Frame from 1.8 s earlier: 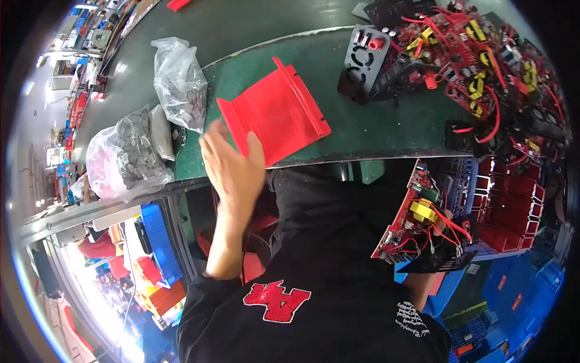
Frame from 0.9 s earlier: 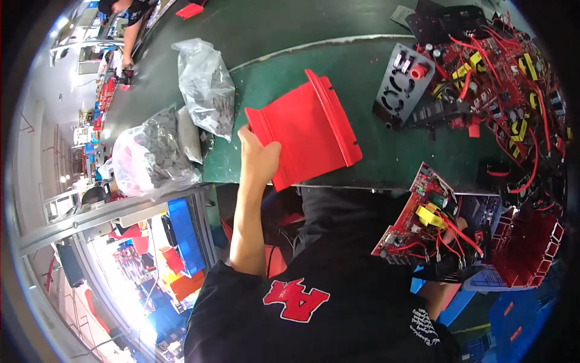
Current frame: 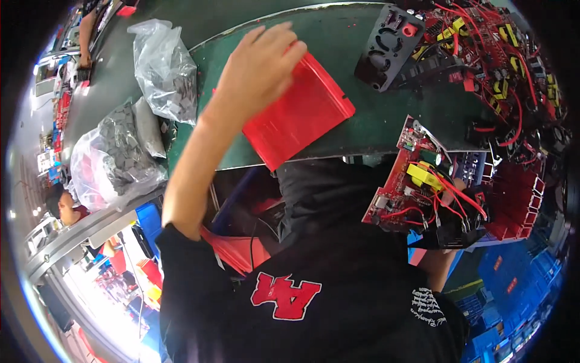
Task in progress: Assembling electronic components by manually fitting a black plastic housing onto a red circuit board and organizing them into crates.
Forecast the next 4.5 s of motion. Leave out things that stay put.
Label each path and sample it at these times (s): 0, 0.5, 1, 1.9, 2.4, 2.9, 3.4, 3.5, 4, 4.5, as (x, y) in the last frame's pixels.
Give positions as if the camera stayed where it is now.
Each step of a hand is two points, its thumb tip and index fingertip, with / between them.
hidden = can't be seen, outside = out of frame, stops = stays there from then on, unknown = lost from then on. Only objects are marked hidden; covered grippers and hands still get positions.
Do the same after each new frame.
red ribbed housing shell: (295, 109) (270, 99) (271, 96) (204, 65) (277, 110) (275, 112) (277, 112) (279, 109) stops
red circuit board with wired black panels: (420, 185) (411, 198) (400, 193) (400, 166) (367, 156) (358, 156) (357, 157) (360, 155) (359, 155) (354, 154)
left hand: (287, 62)/(296, 37) (248, 57)/(252, 42) (214, 60)/(217, 56) (184, 166)/(185, 135) (275, 141)/(266, 150) (272, 146)/(263, 156) (272, 148)/(265, 157) stops
right hand: (421, 216)/(415, 228) (427, 225)/(418, 243) (414, 260)/(429, 207) (445, 219)/(426, 191) (372, 220)/(389, 164) (361, 221)/(375, 166) (359, 222)/(375, 171) (361, 223)/(378, 169) stops

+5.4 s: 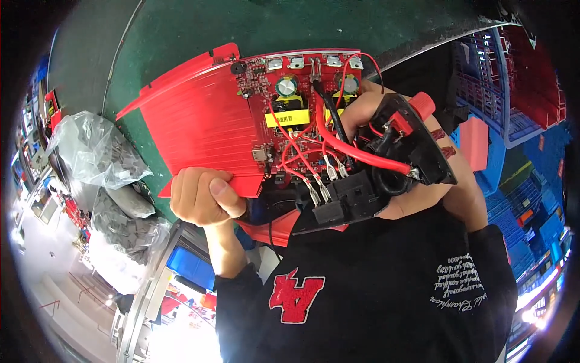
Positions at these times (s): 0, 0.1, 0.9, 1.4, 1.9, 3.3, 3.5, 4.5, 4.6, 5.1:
red ribbed housing shell: (199, 123) (198, 124) (189, 124) (189, 108) (189, 112) hidden hidden hidden hidden hidden
red circuit board with wired black panels: (306, 121) (300, 123) (247, 136) (128, 218) (166, 136) hidden hidden hidden hidden hidden
red circuit board with wired black panels: hidden hidden hidden hidden hidden (63, 85) (220, 118) (258, 95) (318, 69) (487, 114)
left hand: (217, 174)/(225, 178) (219, 177)/(226, 179) (220, 174)/(224, 176) (168, 162)/(166, 154) (181, 149)/(222, 142) (91, 117)/(100, 62) (181, 227)/(171, 189) (289, 139)/(277, 117) (393, 117)/(368, 99) (535, 59)/(516, 70)
right hand: (372, 207)/(348, 117) (373, 210)/(346, 119) (327, 204)/(307, 144) (219, 193)/(219, 117) (131, 164)/(117, 31) unknown

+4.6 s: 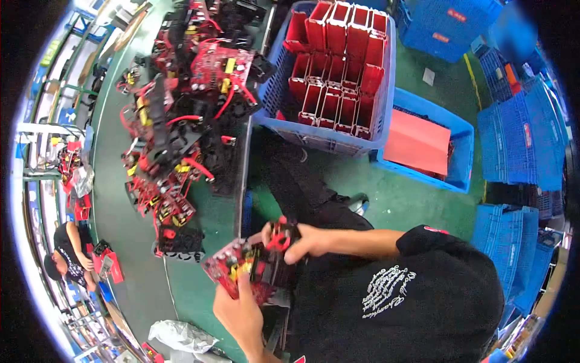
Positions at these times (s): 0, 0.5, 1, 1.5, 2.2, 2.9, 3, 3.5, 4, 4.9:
red ribbed housing shell: hidden hidden (305, 101) (223, 280) (221, 301) (206, 305) (207, 306) (213, 311) stops
red circuit board with wired black panels: (245, 266) (359, 142) (412, 166) (357, 177) (265, 272) (251, 284) (246, 289) (221, 293) (203, 306) (184, 304)
left hand: (245, 277)/(241, 276) (300, 91)/(312, 120) (297, 94)/(295, 94) (214, 311)/(217, 302) (198, 305)/(199, 316) (205, 317)/(194, 328) (216, 313)/(215, 319) (223, 311)/(194, 304) (226, 317)/(203, 303) (229, 318)/(205, 304)
right hand: (291, 265)/(270, 244) (406, 150)/(381, 136) (440, 144)/(418, 156) (362, 151)/(355, 157) (314, 223)/(279, 226) (296, 234)/(268, 235) (296, 241)/(262, 239) (270, 271)/(247, 238) (260, 291)/(235, 269) (252, 297)/(230, 276)

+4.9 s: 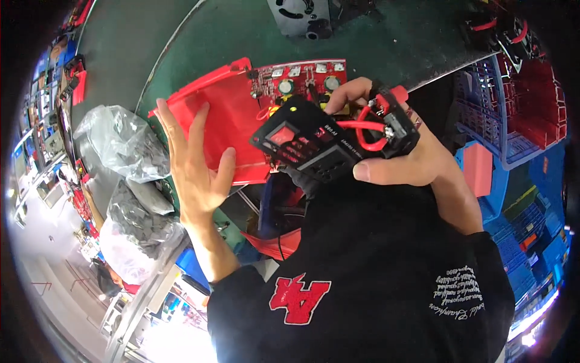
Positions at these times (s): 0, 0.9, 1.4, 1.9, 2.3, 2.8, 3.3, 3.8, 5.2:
red ribbed housing shell: (220, 125) (213, 127) (201, 114) (150, 48) (92, 178) stops
red circuit board with wired black panels: (304, 113) (272, 134) (201, 124) (156, 39) (83, 165) stops
red circuit board with wired black panels: hidden hidden hidden hidden hidden hidden (115, 86) (260, 163) (500, 203)
left hand: (228, 150)/(208, 105) (221, 154)/(194, 111) (183, 156)/(165, 150) (159, 41)/(190, 27) outside (220, 41)/(247, 38) (127, 151)/(162, 93) (261, 206)/(243, 187) (511, 58)/(500, 50)
right hand: (362, 175)/(340, 104) (317, 179)/(299, 115) (232, 149)/(237, 106) (367, 128)/(382, 72) unknown

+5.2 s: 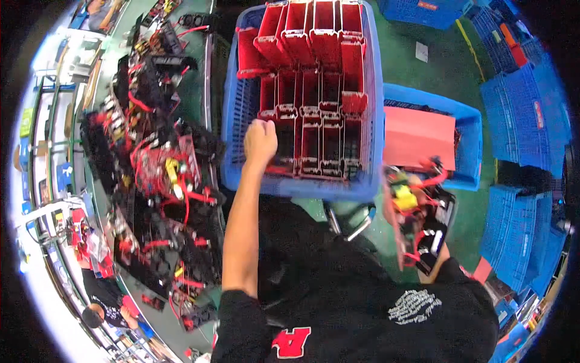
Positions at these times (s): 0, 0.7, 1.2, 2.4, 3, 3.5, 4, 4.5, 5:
red ribbed housing shell: (276, 145) (267, 227) (241, 344) (248, 340) (247, 338) (246, 339) (243, 331) (244, 349) (248, 350)
red circuit board with wired black panels: (412, 213) (408, 206) (304, 307) (304, 298) (301, 301) (308, 295) (253, 319) (207, 322) (216, 356)
left hand: (274, 118)/(271, 125) (276, 245)/(268, 245) (252, 359)/(252, 354) (224, 339)/(220, 342) (222, 340)/(220, 342) (222, 341)/(220, 342) (238, 353)/(237, 357) (268, 353)/(265, 354) (265, 348)/(261, 352)
right hand: (421, 210)/(400, 219) (408, 184)/(393, 195) (308, 288)/(304, 298) (315, 284)/(303, 297) (310, 292)/(300, 301) (312, 288)/(302, 293) (266, 332)/(247, 310) (199, 333)/(200, 327) outside/(252, 362)

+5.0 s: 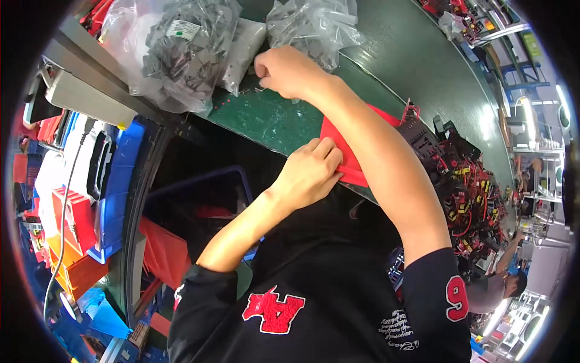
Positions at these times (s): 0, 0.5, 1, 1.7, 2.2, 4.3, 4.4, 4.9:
red ribbed housing shell: (352, 145) (354, 141) (353, 145) (348, 139) (348, 143) (366, 149) stops
small metal screw: (258, 89) (302, 134) (350, 187) (351, 175) hidden (354, 175) (353, 174) (363, 173)
left hand: (339, 175)/(336, 163) (326, 171)/(334, 160) (321, 168)/(331, 159) (324, 166)/(331, 154) (319, 164)/(326, 153) (332, 175)/(343, 158) (333, 176)/(343, 158) (339, 173)/(347, 154)
right hand: (267, 82)/(267, 75) (262, 86)/(260, 77) (345, 193)/(349, 189) (344, 172)/(359, 174) (333, 174)/(343, 174) (344, 177)/(353, 177) (343, 177)/(353, 178) (350, 172)/(361, 178)

